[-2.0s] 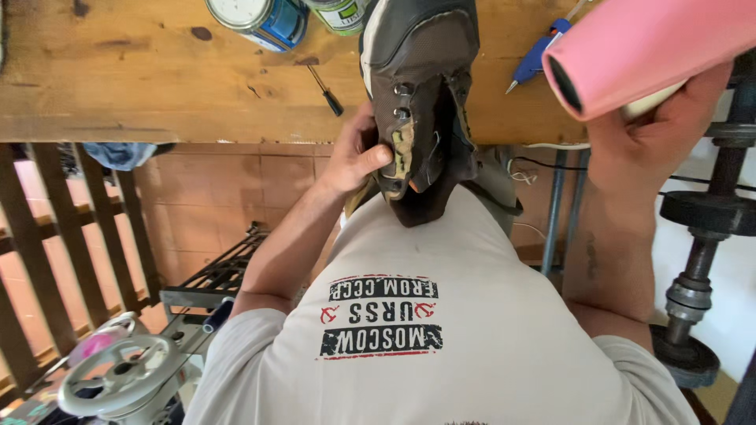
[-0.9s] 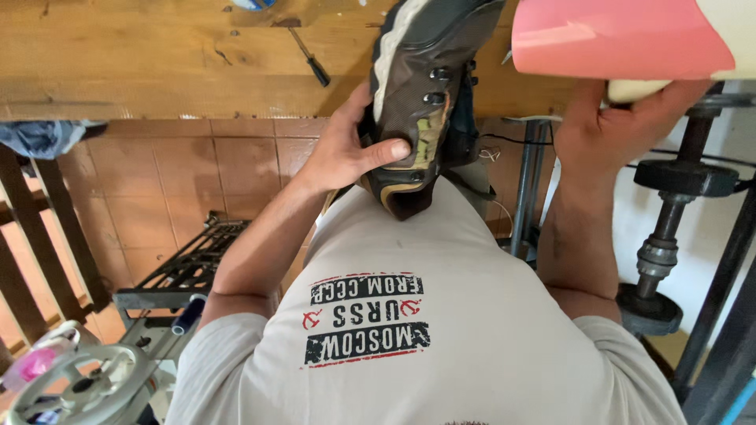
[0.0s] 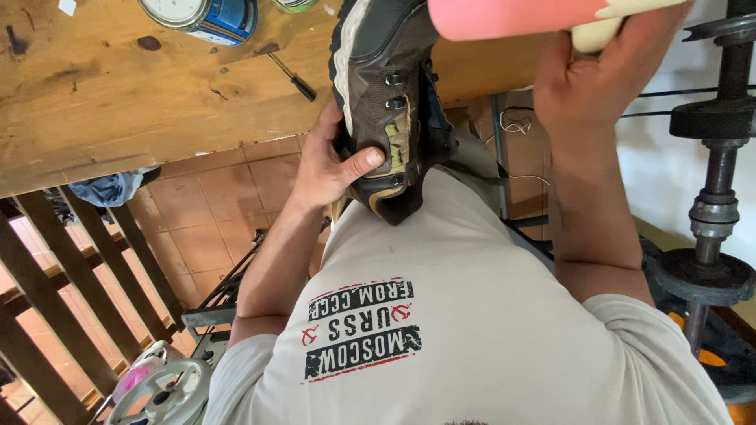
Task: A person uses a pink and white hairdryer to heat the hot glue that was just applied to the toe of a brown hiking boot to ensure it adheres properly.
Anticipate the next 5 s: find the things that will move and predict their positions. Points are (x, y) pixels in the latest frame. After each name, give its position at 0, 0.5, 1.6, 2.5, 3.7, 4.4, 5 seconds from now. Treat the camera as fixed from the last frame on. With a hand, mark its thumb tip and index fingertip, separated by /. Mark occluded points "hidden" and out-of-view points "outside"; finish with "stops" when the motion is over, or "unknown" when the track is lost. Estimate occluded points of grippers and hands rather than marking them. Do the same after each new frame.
brown hiking boot: (390, 89) (393, 89) (402, 92) stops
pink and white hairdryer: (561, 15) (565, 21) (583, 27) (575, 46) (573, 42) (583, 33) (573, 32)
left hand: (377, 157)/(367, 99) (381, 157)/(369, 96) (387, 156)/(373, 96) (364, 162)/(384, 104) (369, 163)/(382, 115) (381, 154)/(384, 109) (381, 152)/(384, 102)
right hand: (573, 23)/outside (575, 19)/outside (596, 28)/outside (592, 46)/(638, 27) (588, 36)/(643, 14) (588, 23)/(628, 9) (588, 32)/(617, 16)

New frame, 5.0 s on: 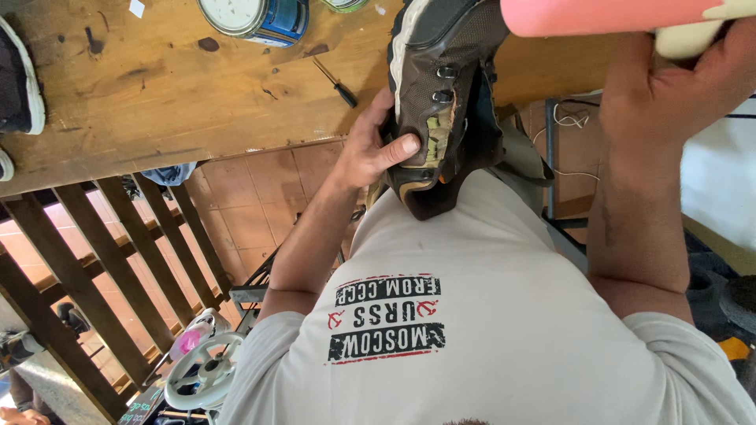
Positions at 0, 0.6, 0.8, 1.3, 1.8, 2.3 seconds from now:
right hand: (656, 15)/outside (655, 13)/outside (657, 14)/(702, 1) (650, 12)/outside (651, 10)/(696, 3) (651, 19)/(694, 14)

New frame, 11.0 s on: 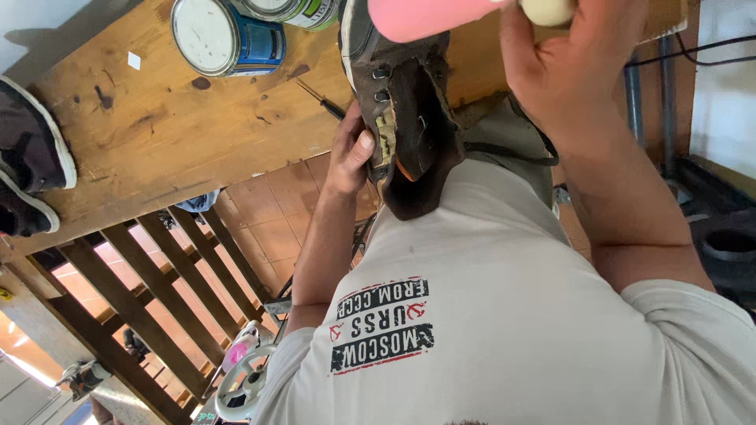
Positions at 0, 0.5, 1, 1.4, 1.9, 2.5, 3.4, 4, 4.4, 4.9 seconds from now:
brown hiking boot: (402, 89) (393, 88) (386, 91) (378, 92) (375, 89) (320, 114) (322, 125) (323, 126) (326, 121) (339, 119)
pink and white hairdryer: hidden hidden outside outside (267, 65) stops
left hand: (370, 143)/(384, 98) (363, 148)/(381, 103) (353, 148)/(371, 98) (348, 153)/(367, 92) (351, 151)/(357, 83) (307, 89)/(285, 48) (307, 95)/(284, 59) (296, 92)/(280, 63) (295, 90)/(280, 58) (312, 89)/(293, 61)

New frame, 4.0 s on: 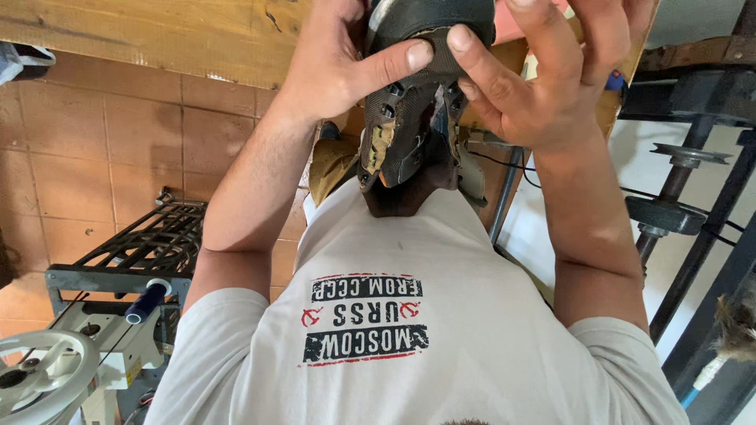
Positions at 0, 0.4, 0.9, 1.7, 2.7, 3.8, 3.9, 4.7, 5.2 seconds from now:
left hand: (425, 55)/(417, 17) (426, 52)/(418, 12) (433, 61)/(423, 23) (434, 60)/(425, 25) (429, 64)/(422, 26) (421, 63)/(408, 37) (417, 60)/(404, 32) (411, 65)/(405, 30) (413, 72)/(402, 38)
right hand: (455, 98)/(456, 37) (452, 48)/(444, 43) (459, 38)/(445, 45) (461, 43)/(451, 43) (445, 55)/(441, 42) (462, 111)/(446, 62) (458, 113)/(443, 60) (448, 120)/(436, 69) (464, 52)/(427, 71)

